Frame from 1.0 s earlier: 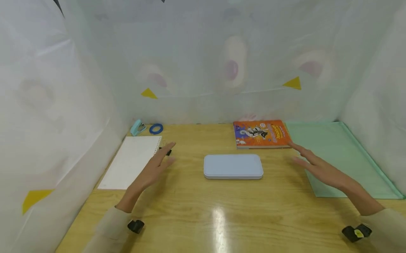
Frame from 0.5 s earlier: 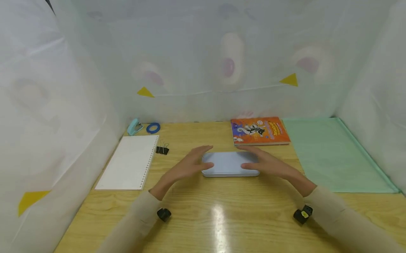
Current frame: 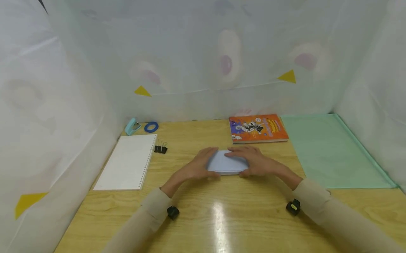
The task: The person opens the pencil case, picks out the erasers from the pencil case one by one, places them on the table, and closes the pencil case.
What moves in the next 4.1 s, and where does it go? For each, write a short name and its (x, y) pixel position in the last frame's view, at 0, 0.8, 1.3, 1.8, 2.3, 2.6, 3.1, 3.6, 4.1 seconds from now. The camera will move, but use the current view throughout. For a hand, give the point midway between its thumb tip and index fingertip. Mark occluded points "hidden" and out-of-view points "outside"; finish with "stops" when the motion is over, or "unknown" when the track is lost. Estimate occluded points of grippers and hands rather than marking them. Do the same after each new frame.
light blue pencil case: (228, 162) (227, 154) (226, 153) (226, 153) (226, 153) (227, 156) (229, 153) stops
left hand: (221, 162) (215, 148) (212, 148) (213, 148) (212, 147) (212, 153) (214, 156) (212, 155) (207, 154)
right hand: (235, 166) (232, 154) (230, 152) (230, 151) (231, 151) (236, 151) (249, 133) (256, 138) (254, 146)

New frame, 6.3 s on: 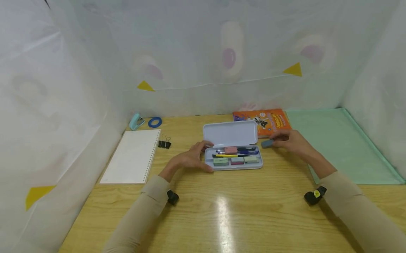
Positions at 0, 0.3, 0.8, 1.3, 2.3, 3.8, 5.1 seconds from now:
light pink eraser: (231, 150) (231, 150) (231, 150) (231, 150) (239, 148) (283, 140) (284, 141)
right hand: (273, 141) (277, 140) (256, 140) (234, 148) (242, 147) (289, 136) (254, 158)

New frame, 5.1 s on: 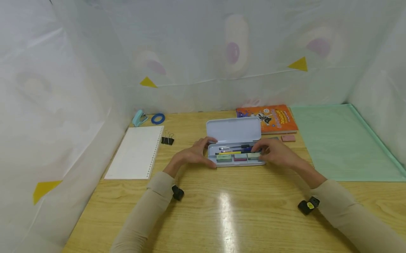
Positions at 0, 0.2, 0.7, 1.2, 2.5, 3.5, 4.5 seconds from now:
pale cream eraser: (254, 155) (254, 155) (262, 152) (266, 152) (274, 147) hidden hidden
right hand: (258, 155) (258, 156) (266, 150) (271, 148) (280, 142) (261, 158) (260, 154)

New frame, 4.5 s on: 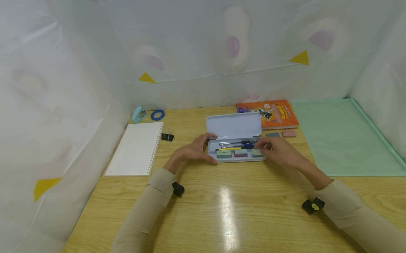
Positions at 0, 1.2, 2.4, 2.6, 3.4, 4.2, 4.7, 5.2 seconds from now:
pale green eraser: (257, 153) (282, 138) (292, 141) stops
light blue eraser: (240, 152) (240, 152) (240, 152) (240, 152) (241, 151) (247, 150) (254, 148) (274, 146)
right hand: (260, 150) (286, 137) (303, 136) (289, 138) (246, 150) (252, 150) (261, 147) (280, 144)

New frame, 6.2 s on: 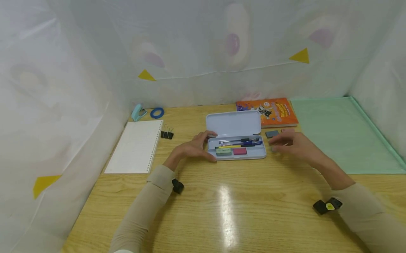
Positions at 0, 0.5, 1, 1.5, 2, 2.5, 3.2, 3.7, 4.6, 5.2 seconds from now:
dark pink eraser: (240, 151) (240, 151) (239, 153) (238, 153) (240, 152) (252, 146) (282, 142) (294, 145) stops
right hand: (273, 145) (246, 154) (244, 155) (241, 153) (241, 151) (255, 144) (286, 138) (301, 142) (280, 139) (237, 147)

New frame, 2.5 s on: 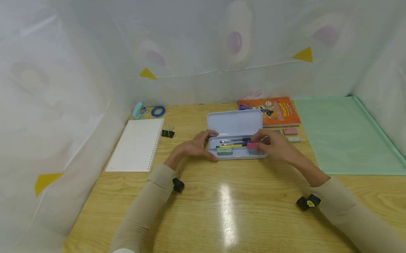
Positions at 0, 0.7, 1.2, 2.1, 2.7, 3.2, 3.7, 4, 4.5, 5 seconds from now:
dark pink eraser: (253, 145) (284, 142) (296, 145) (297, 146) (298, 147) (298, 147) (298, 147) (298, 147) (298, 147) hidden
mint green patterned eraser: (225, 150) (225, 150) (225, 150) (225, 150) (225, 150) (224, 151) (225, 152) (232, 150) (248, 144) (278, 146)
right hand: (256, 144) (288, 138) (304, 142) (282, 139) (238, 147) (229, 150) (231, 148) (236, 146) (255, 141) (284, 143)

